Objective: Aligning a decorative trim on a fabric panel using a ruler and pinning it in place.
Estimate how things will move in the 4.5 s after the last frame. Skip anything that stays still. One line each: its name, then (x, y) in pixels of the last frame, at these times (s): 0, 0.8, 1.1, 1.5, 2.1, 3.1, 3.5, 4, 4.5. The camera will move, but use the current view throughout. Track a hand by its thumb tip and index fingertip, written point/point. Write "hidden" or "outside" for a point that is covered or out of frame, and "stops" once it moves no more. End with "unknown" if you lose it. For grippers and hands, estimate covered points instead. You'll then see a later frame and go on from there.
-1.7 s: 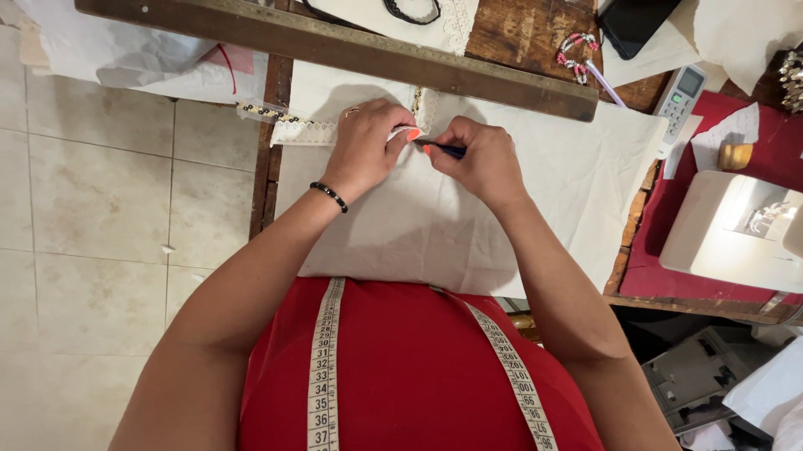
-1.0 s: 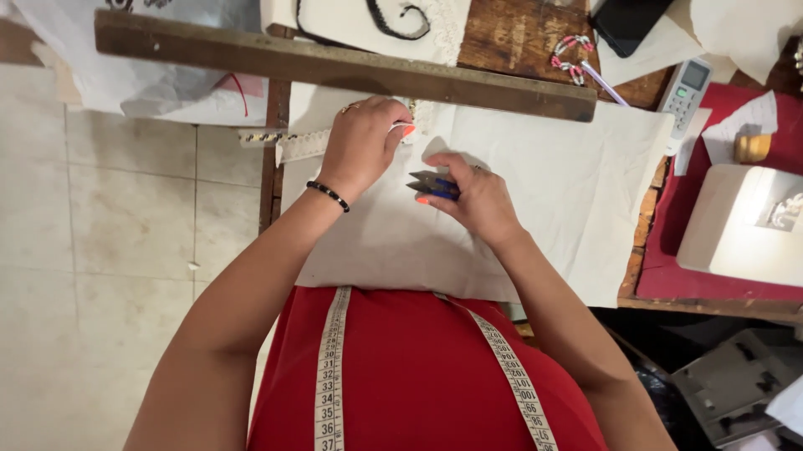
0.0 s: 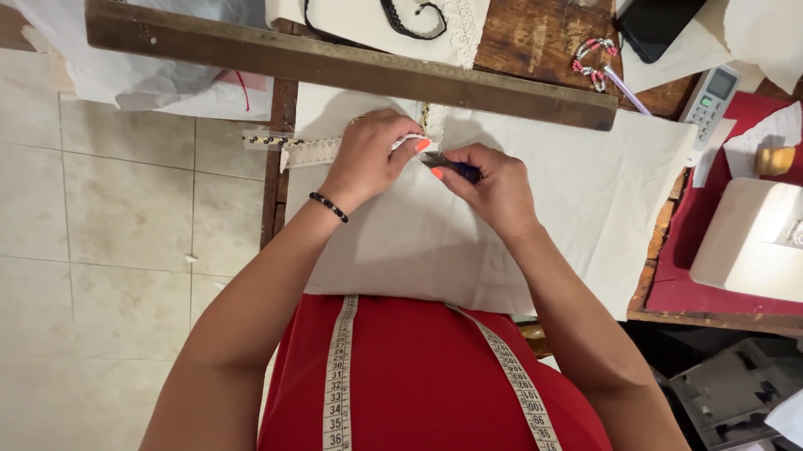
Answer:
blue thread snips: (454, 165) (454, 162) (452, 161) (441, 166) (438, 211) (468, 209) (461, 182) (566, 82) (567, 34)
gold beaded trim: (425, 118) (424, 117) (424, 119) (424, 119) (424, 112) (413, 177) (411, 184) (411, 184) (412, 204)
white lace trim: (413, 138) (413, 137) (413, 139) (413, 138) (431, 127) (425, 179) (423, 184) (423, 186) (425, 206)
left hand: (421, 140)/(420, 134) (421, 140)/(420, 136) (421, 141)/(420, 136) (422, 141)/(420, 135) (416, 133)/(418, 133) (406, 238)/(425, 216) (393, 261)/(419, 229) (366, 281)/(404, 251) (372, 316)/(402, 298)
right hand: (434, 173)/(446, 160) (437, 168)/(448, 157) (437, 165)/(448, 157) (425, 171)/(438, 158) (422, 228)/(423, 179) (463, 208)/(459, 192) (459, 179)/(451, 160) (557, 89)/(577, 45) (419, 259)/(414, 270)

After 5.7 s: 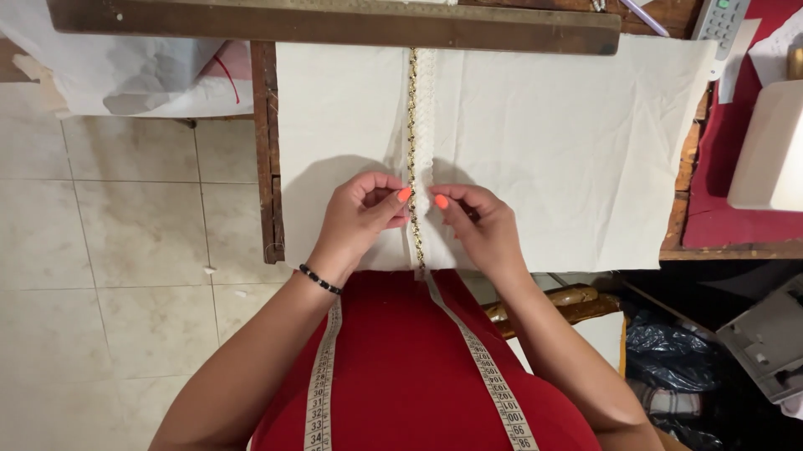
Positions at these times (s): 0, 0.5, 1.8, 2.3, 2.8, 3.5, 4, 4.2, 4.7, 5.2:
gold beaded trim: (412, 157) (413, 150) (409, 147) (407, 145) (404, 157) (406, 172) (407, 182) (408, 183) (406, 181) (408, 174)
white lace trim: (424, 157) (425, 150) (422, 147) (422, 153) (428, 152) (419, 174) (419, 184) (422, 185) (420, 182) (421, 175)
left hand: (407, 194)/(405, 187) (405, 194)/(406, 187) (402, 217)/(401, 203) (388, 238)/(388, 227) (387, 259)/(393, 259) (409, 292)/(403, 281) (416, 296)/(410, 282) (415, 294)/(410, 286) (416, 293)/(407, 287) (410, 301)/(400, 298)
right hand: (437, 199)/(434, 191) (423, 183)/(427, 185) (444, 215)/(442, 212) (441, 201)/(444, 190) (412, 228)/(413, 233) (405, 271)/(403, 264) (410, 297)/(406, 274) (419, 302)/(418, 269) (412, 298)/(408, 285) (404, 286)/(405, 299)

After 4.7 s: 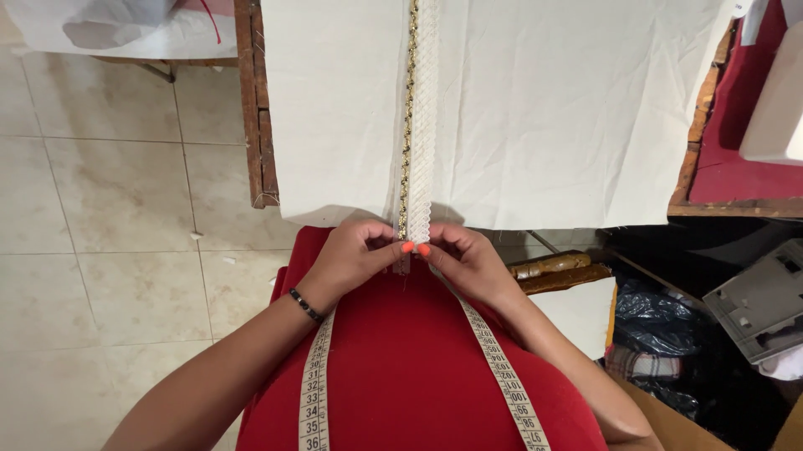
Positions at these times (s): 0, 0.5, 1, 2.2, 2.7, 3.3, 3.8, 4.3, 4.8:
gold beaded trim: (408, 123) (410, 116) (411, 108) (411, 116) (410, 116) (412, 115) (409, 116) (413, 95) (413, 95)
white lace trim: (423, 124) (424, 117) (426, 109) (425, 117) (424, 117) (425, 116) (423, 116) (428, 96) (428, 96)
left hand: (416, 244)/(406, 241) (410, 253)/(399, 252) (401, 211)/(407, 188) (424, 154)/(426, 63) (424, 153)/(426, 64) (425, 157)/(426, 66) (422, 164)/(422, 67) stops
right hand: (413, 247)/(408, 235) (405, 236)/(405, 250) (400, 242)/(410, 255) (405, 251)/(414, 260) (405, 250)/(413, 260) (410, 254)/(419, 263) (418, 262)/(418, 251) (517, 59)/(571, 3) (474, 61)/(472, 4)

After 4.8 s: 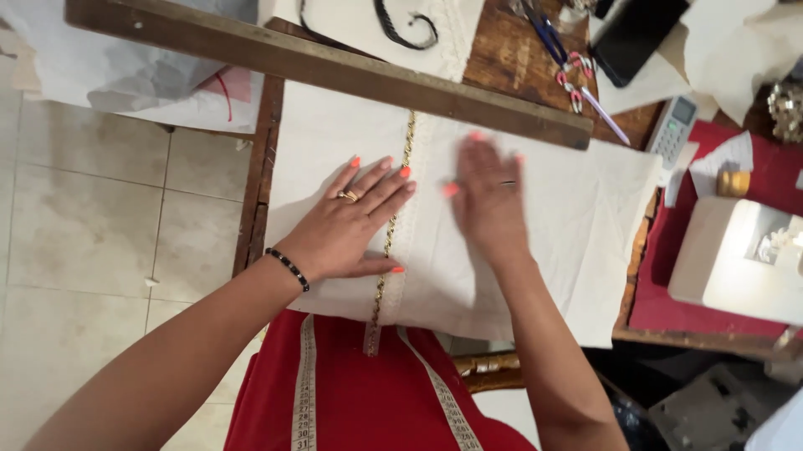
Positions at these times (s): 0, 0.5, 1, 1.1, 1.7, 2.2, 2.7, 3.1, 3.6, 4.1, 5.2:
long brown wooden ruler: (331, 68) (331, 68) (334, 49) (337, 43) (344, 39) (347, 61) stops
left hand: (400, 272)/(410, 189) (404, 258)/(413, 174) (411, 250)/(416, 169) (411, 249)/(415, 169) (417, 252)/(420, 176) (380, 242)/(377, 176) (373, 250)/(374, 183) (355, 296)/(360, 232) (372, 265)/(381, 215) (424, 184)/(442, 150) (416, 248)/(426, 198)
right hand: (455, 187)/(458, 146) (424, 152)/(413, 124) (455, 109)/(436, 73) (460, 87)/(440, 59) (458, 64)/(444, 27) (447, 273)/(479, 225) (446, 279)/(483, 236) (442, 306)/(477, 267) (465, 294)/(491, 260) (414, 242)/(417, 206) (402, 322)/(397, 295)

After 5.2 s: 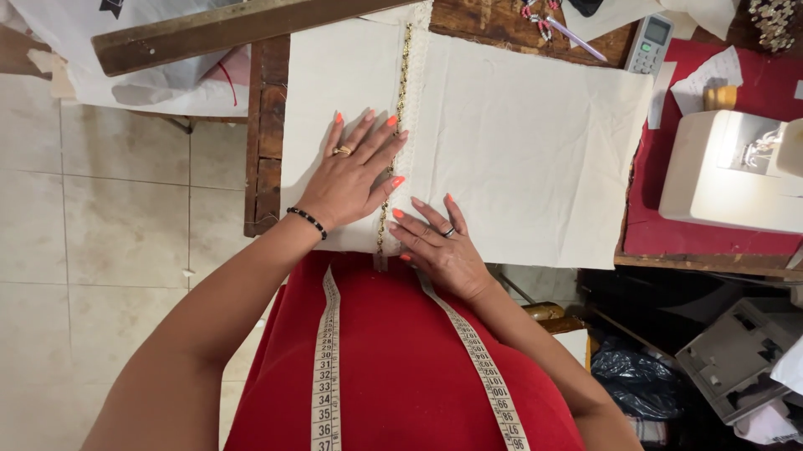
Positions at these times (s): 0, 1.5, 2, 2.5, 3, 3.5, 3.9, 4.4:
left hand: (401, 181)/(406, 136) (405, 198)/(407, 148) (409, 204)/(407, 142) (402, 256)/(408, 216) (385, 251)/(402, 239) (401, 264)/(409, 244) stops
right hand: (398, 252)/(388, 226) (413, 108)/(399, 67) (413, 71)/(404, 40) stops

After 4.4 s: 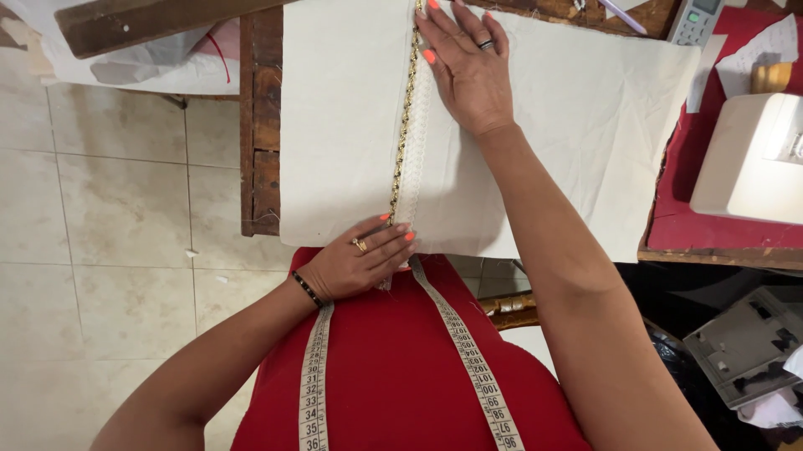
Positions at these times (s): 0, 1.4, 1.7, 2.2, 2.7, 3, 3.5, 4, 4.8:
long brown wooden ruler: (163, 18) hidden (419, 109) (416, 172) (409, 173) (414, 175) (407, 166) stops
left hand: (407, 265)/(417, 246) (389, 258)/(418, 254) (380, 269)/(397, 231) (407, 119)/(395, 97) (427, 141)/(428, 75) (422, 129)/(430, 76) (417, 127)/(426, 76) stops

